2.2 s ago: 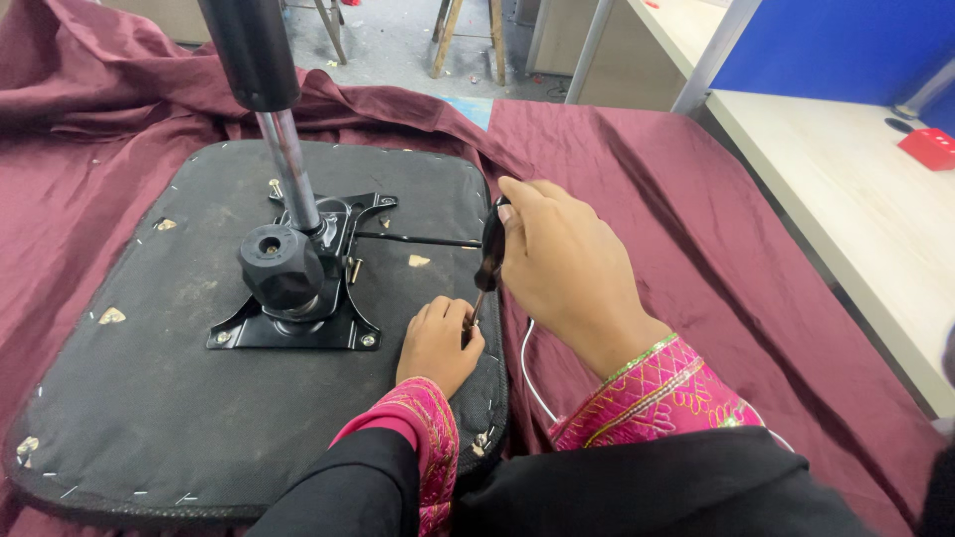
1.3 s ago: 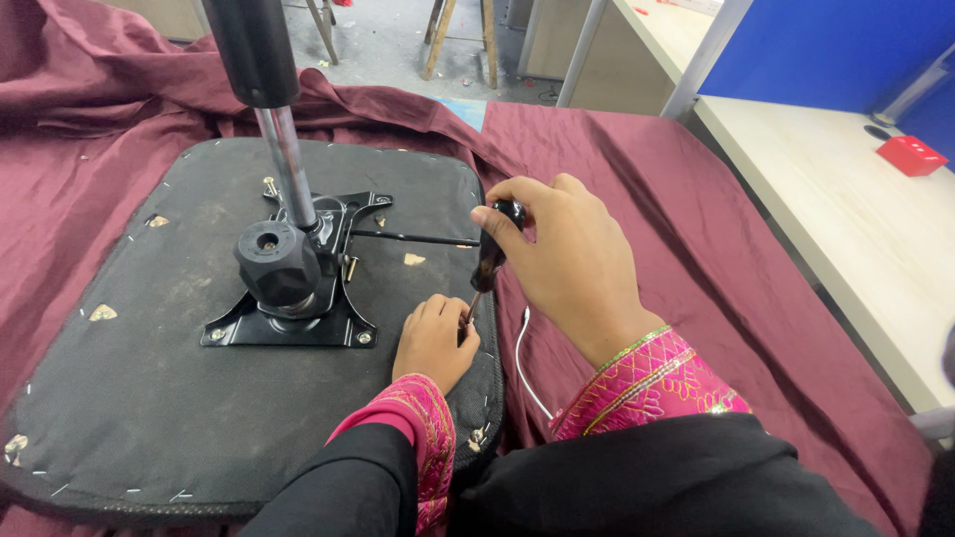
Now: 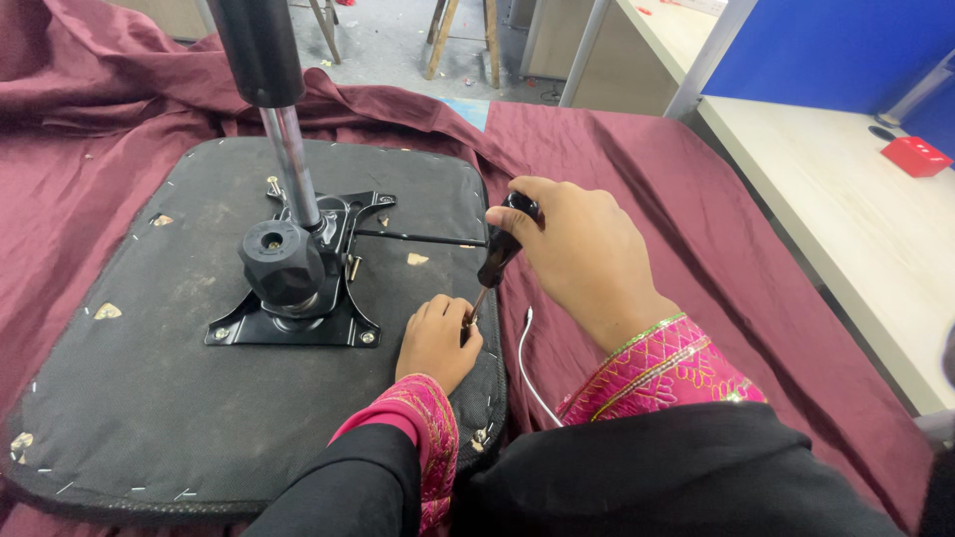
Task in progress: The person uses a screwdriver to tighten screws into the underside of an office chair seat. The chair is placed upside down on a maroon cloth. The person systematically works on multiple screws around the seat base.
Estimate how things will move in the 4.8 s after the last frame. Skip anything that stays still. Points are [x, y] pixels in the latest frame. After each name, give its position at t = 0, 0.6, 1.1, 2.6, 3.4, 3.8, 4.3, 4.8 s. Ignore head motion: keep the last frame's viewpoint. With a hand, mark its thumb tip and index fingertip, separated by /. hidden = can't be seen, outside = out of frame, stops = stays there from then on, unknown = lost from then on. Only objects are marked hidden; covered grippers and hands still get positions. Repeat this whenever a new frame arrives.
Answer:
right hand: [501, 213]/[514, 214] [497, 207]/[506, 190] [488, 213]/[495, 182] [488, 213]/[504, 190] [508, 209]/[519, 188] [507, 215]/[511, 195] [479, 220]/[518, 204] [504, 197]/[512, 194]

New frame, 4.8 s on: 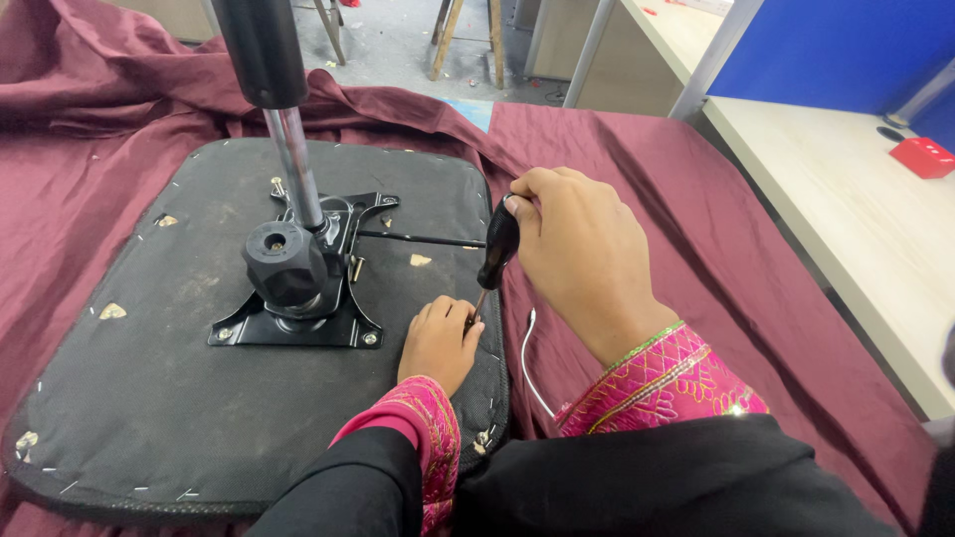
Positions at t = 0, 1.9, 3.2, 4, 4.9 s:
left hand: [480, 323]/[470, 318] [475, 328]/[468, 322] [484, 325]/[469, 310] [515, 270]/[494, 234] [532, 251]/[501, 230]
right hand: [509, 198]/[517, 194] [498, 214]/[511, 202] [506, 213]/[520, 202] [522, 235]/[499, 192] [498, 229]/[490, 197]

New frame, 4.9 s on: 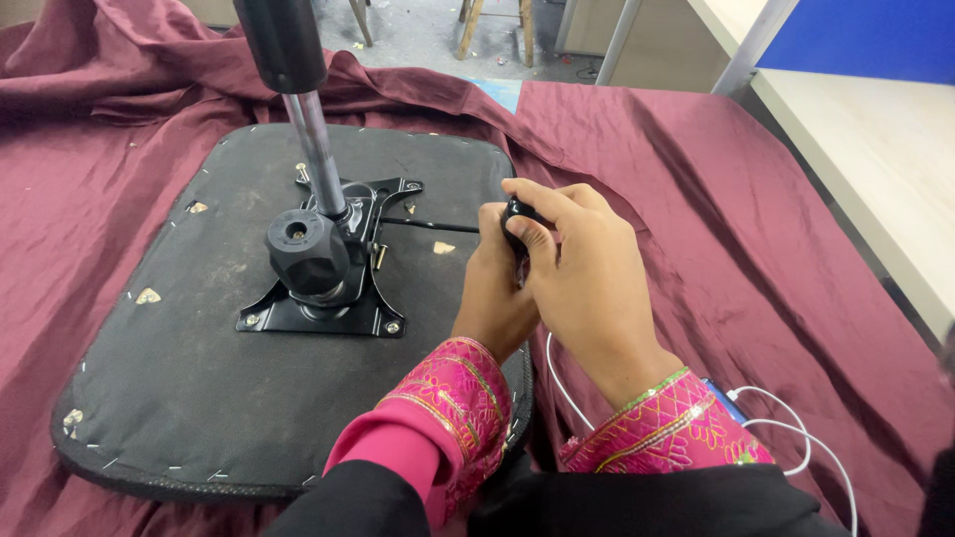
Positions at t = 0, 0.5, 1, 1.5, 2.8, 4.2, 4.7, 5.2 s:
black-handled screwdriver: [518, 246] [509, 239] [517, 259] [501, 266] [521, 270] [526, 268] stops
left hand: [554, 241]/[522, 219] [551, 234]/[547, 237] [519, 298]/[510, 288] [498, 333]/[491, 311] stops
right hand: [517, 219]/[509, 184] [514, 240]/[499, 187] [508, 231]/[532, 197] [479, 236]/[498, 200] [525, 224]/[557, 215] [532, 215]/[549, 212] [554, 212]/[555, 201] [552, 208]/[549, 193]

